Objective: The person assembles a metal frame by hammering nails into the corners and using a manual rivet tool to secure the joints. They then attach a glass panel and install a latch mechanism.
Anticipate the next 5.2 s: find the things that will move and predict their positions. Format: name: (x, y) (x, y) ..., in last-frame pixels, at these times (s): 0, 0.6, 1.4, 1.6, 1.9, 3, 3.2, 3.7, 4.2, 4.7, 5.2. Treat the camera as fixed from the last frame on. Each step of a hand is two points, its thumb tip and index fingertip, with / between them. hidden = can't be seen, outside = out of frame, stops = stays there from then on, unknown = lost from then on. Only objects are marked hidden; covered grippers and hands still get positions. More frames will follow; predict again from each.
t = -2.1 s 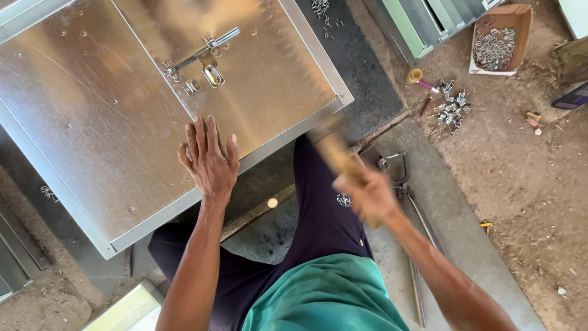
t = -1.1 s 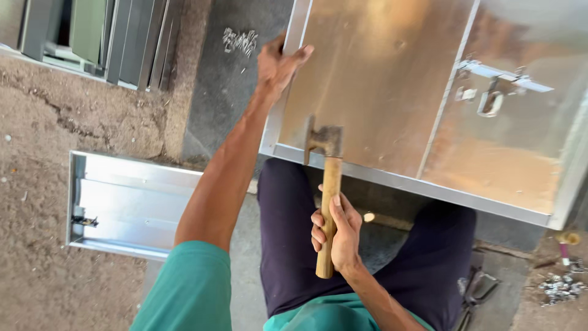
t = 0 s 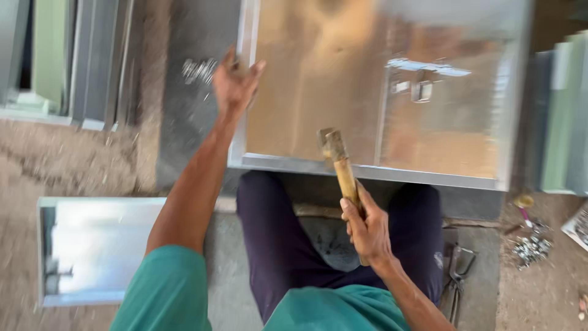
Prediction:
wooden-handled hammer: (347, 184) (416, 242) (460, 279) (468, 280) (491, 268) (545, 167) (577, 189) (490, 271) (437, 258) (432, 259) (445, 269)
metal door panel with bolt latch: (446, 87) (446, 87) (446, 87) (438, 83) (455, 80) (373, 71) (405, 68) (457, 78) (452, 80) stops
left hand: (263, 66)/(245, 49) (382, 89)/(359, 50) (381, 81)/(368, 87) (381, 78)/(365, 84) (387, 68)/(373, 75) (311, 76)/(298, 76) (340, 76)/(327, 69) (393, 85)/(380, 70) (389, 83)/(378, 68) (394, 91)/(384, 56) (343, 125)/(333, 117)
right hand: (344, 207)/(349, 186) (413, 263)/(417, 249) (453, 288)/(460, 277) (460, 287)/(465, 278) (468, 282)/(495, 273) (540, 154)/(532, 158) (577, 190)/(561, 177) (488, 287)/(502, 277) (431, 280)/(441, 273) (423, 280)/(429, 274) (484, 224)/(492, 219)

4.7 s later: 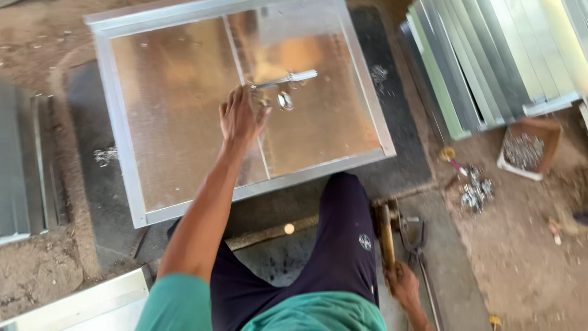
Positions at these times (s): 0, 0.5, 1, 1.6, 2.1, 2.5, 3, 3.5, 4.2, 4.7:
sheet-metal cabinet box: (244, 99) (244, 99) (237, 92) (234, 75) (247, 124) (244, 104) (249, 106) stops
metal door panel with bolt latch: (301, 90) (301, 90) (297, 84) (285, 52) (315, 117) (294, 97) (307, 96) stops
plain metal door panel: (182, 112) (182, 112) (177, 104) (174, 82) (185, 135) (200, 132) (190, 117) stops
maroon pencil: (451, 182) (451, 182) (451, 182) (451, 182) (451, 182) (451, 182) (451, 182) (453, 185) (356, 135) (325, 140)
small metal latch bracket: hidden hidden hidden hidden hidden hidden (384, 217) (357, 204) (246, 145) (257, 142)
left hand: (269, 113)/(249, 89) (234, 157)/(225, 153) (106, 106)/(111, 112) (110, 97)/(118, 111) (119, 130)/(118, 137) (172, 215)/(169, 209) (393, 217)/(389, 211) (358, 207)/(357, 195) (250, 146)/(250, 136) (265, 157)/(265, 143)
right hand: (384, 267)/(391, 260) (399, 197)/(405, 190) (344, 23)/(349, 43) (353, 39)/(360, 58) (357, 79)/(360, 87) (406, 170)/(404, 172) (459, 197)/(458, 188) (455, 184)/(460, 180) (356, 140)/(355, 134) (385, 235)/(399, 223)

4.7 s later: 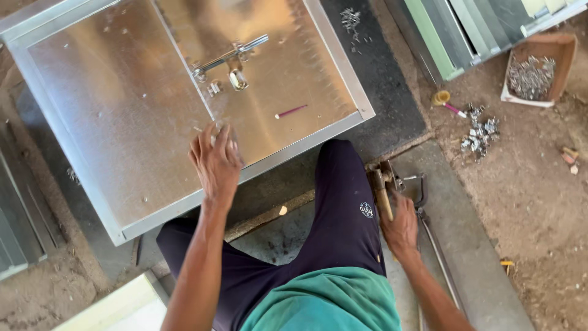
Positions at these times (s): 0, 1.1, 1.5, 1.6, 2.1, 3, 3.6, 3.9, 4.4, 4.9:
metal door panel with bolt latch: (257, 69) (257, 69) (257, 69) (257, 69) (257, 69) (257, 69) (257, 69) (257, 69) (257, 69) (204, 66)
maroon pencil: (291, 111) (260, 73) (248, 71) (234, 60) (193, 64) (201, 75) (238, 19) (229, 25) (215, 34) outside
small metal latch bracket: (216, 131) (213, 148) (226, 90) (230, 88) (242, 85) (245, 80) (152, 126) (238, 100) (254, 87) (254, 87)
left hand: (229, 146)/(225, 130) (164, 147)/(167, 140) (181, 86)/(178, 81) (187, 87)/(182, 82) (200, 93)/(184, 70) (198, 90)/(186, 73) (120, 122)/(116, 106) (228, 100)/(189, 97) (233, 112)/(207, 103) (173, 139)/(152, 105)
right hand: (377, 199)/(391, 183) (239, 83)/(248, 54) (230, 75)/(229, 59) (219, 66)/(216, 56) (184, 66)/(179, 60) (193, 78)/(193, 76) (238, 56)/(230, 43) (232, 26)/(214, 21) (230, 46)/(200, 39) outside

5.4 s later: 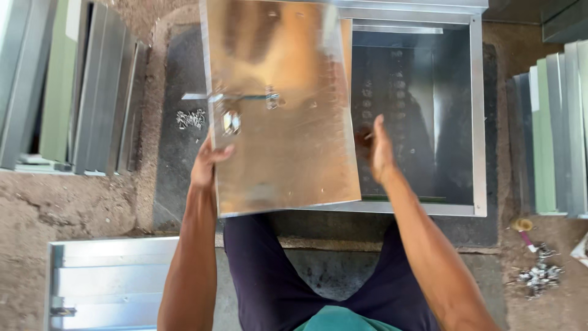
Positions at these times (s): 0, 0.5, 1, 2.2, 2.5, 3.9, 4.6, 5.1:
metal door panel with bolt latch: (283, 106) (300, 101) (304, 114) (190, 278) (154, 268) stops
plain metal door panel: (293, 114) (291, 120) (289, 125) (207, 272) hidden hidden hidden hidden
long-handled steel punch tongs: (457, 308) (457, 308) (457, 308) (457, 308) (457, 308) outside (429, 157) (381, 106)
maroon pencil: (368, 136) hidden hidden (464, 262) (493, 223) hidden hidden hidden
left hand: (227, 143)/(229, 116) (265, 126)/(234, 108) (279, 117)/(252, 121) (231, 265)/(222, 244) (252, 252)/(245, 236) (316, 221)/(322, 194) (382, 226)/(394, 257) (347, 154)/(331, 137)
right hand: (377, 109)/(361, 116) (348, 123)/(356, 149) (363, 127)/(371, 150) (473, 253)/(470, 251) (490, 233)/(483, 229) outside (425, 199)/(428, 213) (368, 108)/(361, 120)

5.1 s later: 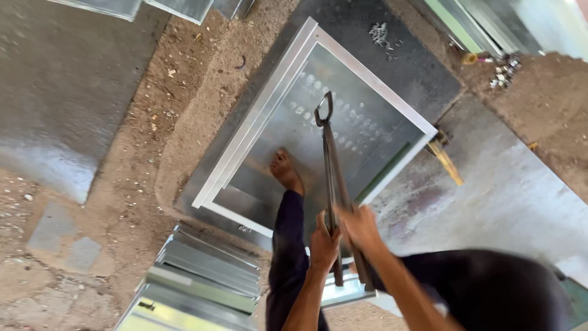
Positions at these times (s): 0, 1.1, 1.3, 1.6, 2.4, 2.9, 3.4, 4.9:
long-handled steel punch tongs: (333, 184) (330, 137) (330, 138) (337, 134) (348, 115) (302, 173) (270, 160) (267, 141)
left hand: (346, 223)/(326, 210) (320, 154)/(337, 164) (330, 157)/(336, 165) (344, 165)/(337, 157) (331, 135)/(338, 133) (315, 181)/(318, 181) (283, 159)/(290, 137) (291, 139)/(290, 139)
right hand: (334, 207)/(336, 211) (331, 199)/(335, 207) (329, 202)/(335, 197) (331, 200)/(333, 194) (362, 196)/(362, 191) unknown

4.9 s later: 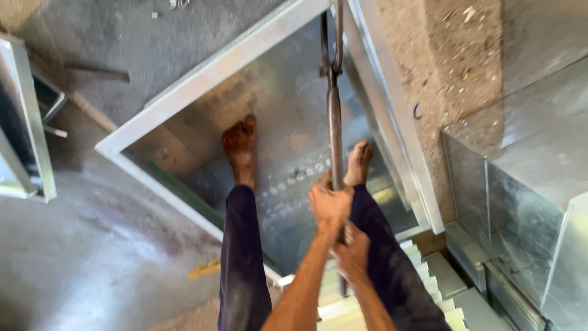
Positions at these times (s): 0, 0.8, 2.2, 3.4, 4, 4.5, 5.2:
long-handled steel punch tongs: (335, 133) (284, 181) (265, 130) (299, 206) (270, 204) (260, 181) (272, 185)
left hand: (342, 184)/(335, 175) (306, 196)/(314, 193) (293, 160)/(284, 152) (316, 172)/(316, 151) (290, 212)/(258, 181) (254, 194)/(257, 182) (284, 187)/(270, 171)
right hand: (325, 235)/(327, 231) (350, 280)/(356, 274) (346, 183)/(352, 177) (328, 258)/(329, 258) (289, 194)/(284, 184) (276, 139)/(256, 131) (297, 168)/(280, 157)

